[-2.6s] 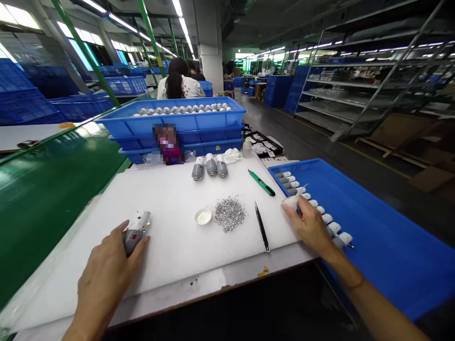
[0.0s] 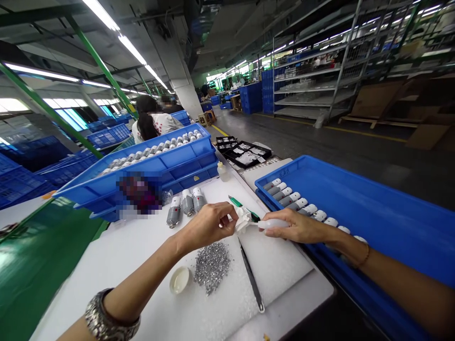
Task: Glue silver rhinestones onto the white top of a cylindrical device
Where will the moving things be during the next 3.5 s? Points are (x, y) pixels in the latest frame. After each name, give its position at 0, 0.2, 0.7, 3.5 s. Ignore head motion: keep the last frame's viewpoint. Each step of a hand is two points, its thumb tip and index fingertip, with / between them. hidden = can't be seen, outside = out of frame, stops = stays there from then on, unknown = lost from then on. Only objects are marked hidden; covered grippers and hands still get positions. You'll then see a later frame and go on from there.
white glue squeeze bottle: (274, 225) (276, 225) (276, 226) outside
crumpled white tissue: (242, 219) (241, 219) (235, 213) (164, 249)
left hand: (243, 225)/(237, 225) (235, 218)/(231, 218) (231, 200)/(232, 203) outside

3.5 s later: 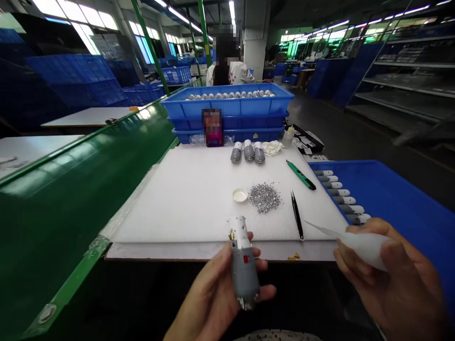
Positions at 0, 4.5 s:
white glue squeeze bottle: (364, 247) (318, 208)
grey and white cylindrical device: (236, 152) (226, 151)
left hand: (231, 247)/(248, 237) (237, 147)/(234, 145)

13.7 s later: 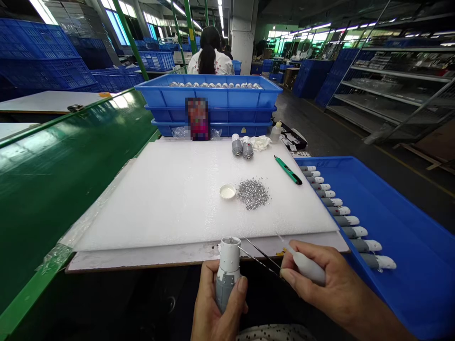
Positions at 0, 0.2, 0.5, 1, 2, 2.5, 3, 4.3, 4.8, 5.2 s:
white glue squeeze bottle: (307, 266) (306, 266) (306, 264) (310, 270) (306, 276) (298, 273) (290, 288) (307, 274) (297, 270) (296, 267)
black tweezers: (267, 260) (266, 261) (267, 263) (271, 263) (263, 267) (259, 266) (254, 268) (264, 269) (257, 265) (258, 264)
grey and white cylindrical device: hidden hidden (221, 272) (224, 274) (222, 276) (220, 275) (223, 276) (226, 283) (224, 280) (221, 279)
right hand: (279, 270)/(290, 282) (278, 269)/(290, 281) (278, 270)/(292, 282) (280, 265)/(290, 282) (276, 273)/(287, 291) (267, 278)/(279, 288) (266, 277)/(280, 295) (271, 280)/(293, 294) (267, 273)/(285, 288) (267, 272)/(286, 286)

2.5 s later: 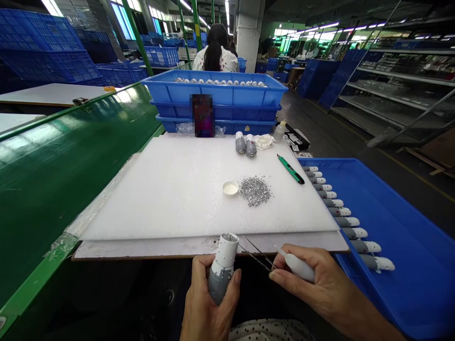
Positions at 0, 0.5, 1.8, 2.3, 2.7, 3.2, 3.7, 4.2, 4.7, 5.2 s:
white glue squeeze bottle: (299, 267) (291, 280) (308, 268) (298, 264) (297, 262) (304, 268) (300, 229) (298, 205) (281, 256) (277, 258)
black tweezers: (262, 259) (257, 260) (267, 261) (260, 257) (261, 257) (265, 260) (277, 221) (284, 198) (292, 209) (292, 209)
grey and white cylindrical device: (223, 267) (226, 268) (229, 274) (226, 271) (223, 271) (226, 275) (217, 271) (232, 277) (237, 275) (239, 277)
left hand: (237, 264)/(223, 269) (239, 266)/(229, 276) (241, 272)/(242, 291) (240, 270)/(236, 283) (238, 269)/(227, 278) (242, 274)/(233, 284) (235, 275)/(223, 286) (240, 277)/(247, 302) (253, 276)/(244, 285) (255, 280)/(246, 291)
right hand: (268, 271)/(279, 281) (267, 269)/(281, 287) (273, 272)/(294, 286) (269, 266)/(286, 281) (269, 265)/(286, 279) (274, 267)/(294, 282) unknown

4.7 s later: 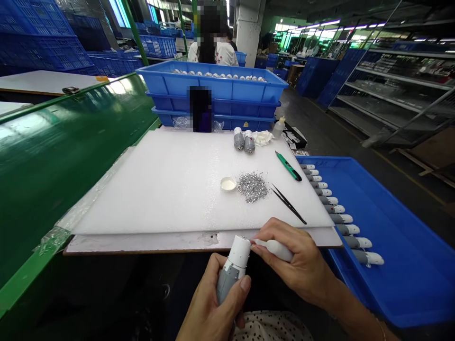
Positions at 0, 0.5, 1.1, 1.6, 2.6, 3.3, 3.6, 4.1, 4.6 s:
white glue squeeze bottle: (278, 250) (274, 252) (300, 227) (279, 244) (276, 240) (274, 241) (296, 207) (305, 241) (289, 259)
black tweezers: (289, 205) (289, 205) (289, 205) (289, 205) (289, 205) (289, 205) (281, 195) (273, 231) (256, 251)
grey and white cylindrical device: (233, 269) (235, 271) (240, 271) (239, 270) (245, 276) (240, 272) (237, 275) (220, 269) (219, 269)
left hand: (249, 269)/(240, 279) (251, 274)/(242, 284) (249, 268)/(254, 293) (255, 271)/(247, 280) (254, 272)/(259, 298) (255, 271)/(249, 283) (246, 272)/(250, 293) (232, 265)/(233, 283) (233, 267)/(225, 275)
right hand: (257, 247)/(253, 249) (263, 248)/(260, 254) (286, 229)/(275, 223) (256, 243)/(261, 254) (255, 244)/(260, 252) (257, 238)/(259, 245) (285, 204)/(292, 205) (281, 239)/(281, 238) (264, 258)/(266, 263)

